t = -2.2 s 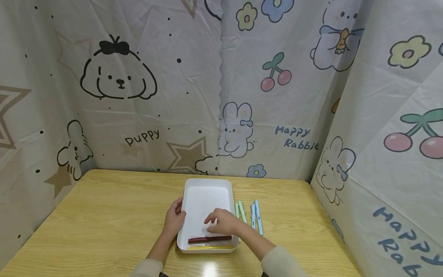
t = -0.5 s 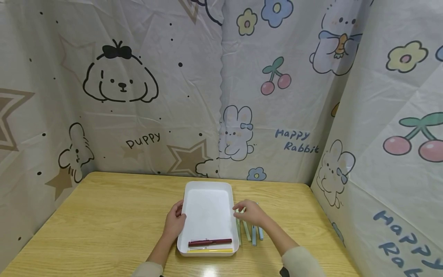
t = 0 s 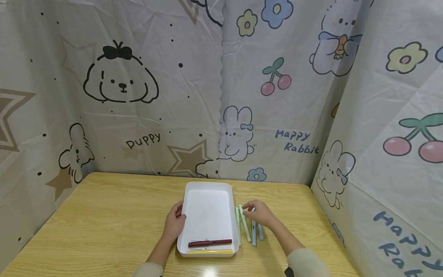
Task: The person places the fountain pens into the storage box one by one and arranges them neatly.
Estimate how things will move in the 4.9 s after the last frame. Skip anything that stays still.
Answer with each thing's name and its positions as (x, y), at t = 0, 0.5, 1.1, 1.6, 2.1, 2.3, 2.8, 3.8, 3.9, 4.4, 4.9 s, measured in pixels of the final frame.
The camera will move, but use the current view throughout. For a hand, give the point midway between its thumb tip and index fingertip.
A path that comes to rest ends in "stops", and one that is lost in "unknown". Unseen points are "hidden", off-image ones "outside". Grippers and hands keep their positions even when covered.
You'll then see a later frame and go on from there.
light blue fountain pen: (260, 227) (260, 227) (260, 227) (260, 227) (260, 222) (260, 222) (262, 222) (263, 219) (263, 219) (261, 216) (260, 215)
right hand: (242, 209) (251, 208) (258, 209) (259, 210) (258, 212) (258, 213) (259, 215) (260, 213) (260, 212) (258, 211) (255, 211)

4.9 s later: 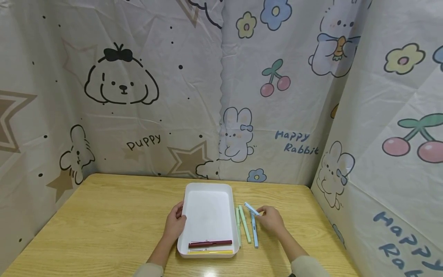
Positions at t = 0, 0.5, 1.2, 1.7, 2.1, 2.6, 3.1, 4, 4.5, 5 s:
light blue fountain pen: (260, 215) (259, 216) (254, 216) (252, 216) (249, 215) (245, 219) (241, 219) (230, 223) (226, 225) (222, 227)
right hand: (255, 212) (254, 213) (249, 213) (246, 214) (244, 214) (240, 217) (235, 218) (226, 221) (222, 224) (218, 225)

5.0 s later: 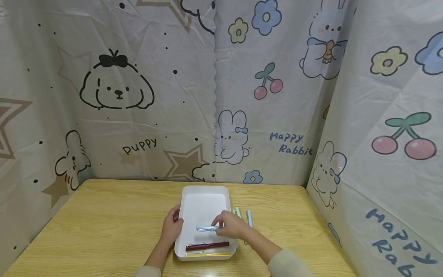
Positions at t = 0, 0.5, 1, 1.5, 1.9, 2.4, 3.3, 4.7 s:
light blue fountain pen: (218, 229) (215, 229) (212, 231) (210, 234) (209, 236) (209, 239) stops
right hand: (215, 227) (211, 228) (209, 230) (207, 234) (206, 235) (206, 237) (207, 240) (208, 233)

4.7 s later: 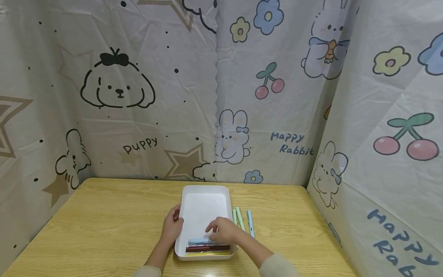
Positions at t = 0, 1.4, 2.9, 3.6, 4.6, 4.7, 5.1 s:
right hand: (209, 233) (224, 215) (247, 211) (250, 214) (248, 217) stops

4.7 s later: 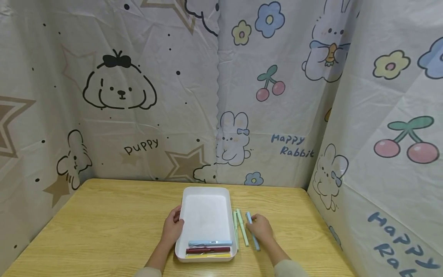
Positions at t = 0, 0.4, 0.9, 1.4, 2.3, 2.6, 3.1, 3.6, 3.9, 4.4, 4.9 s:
light blue fountain pen: (253, 231) (256, 231) (257, 228) (257, 225) (255, 222) (254, 221) (249, 220) (243, 223) (241, 222) (238, 223) (234, 225)
right hand: (249, 219) (250, 219) (250, 217) (249, 215) (246, 215) (244, 214) (239, 215) (234, 218) (232, 219) (228, 220) (224, 222)

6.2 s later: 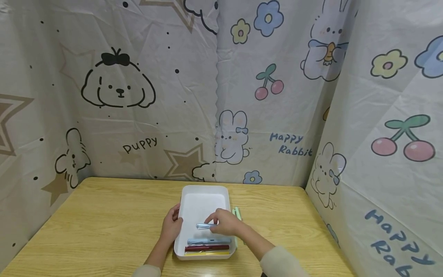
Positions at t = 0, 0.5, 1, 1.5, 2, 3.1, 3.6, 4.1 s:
light blue fountain pen: (218, 226) (213, 228) (209, 230) (210, 231) (209, 233) stops
right hand: (209, 225) (204, 227) (201, 229) (202, 229) (201, 231) (201, 233) stops

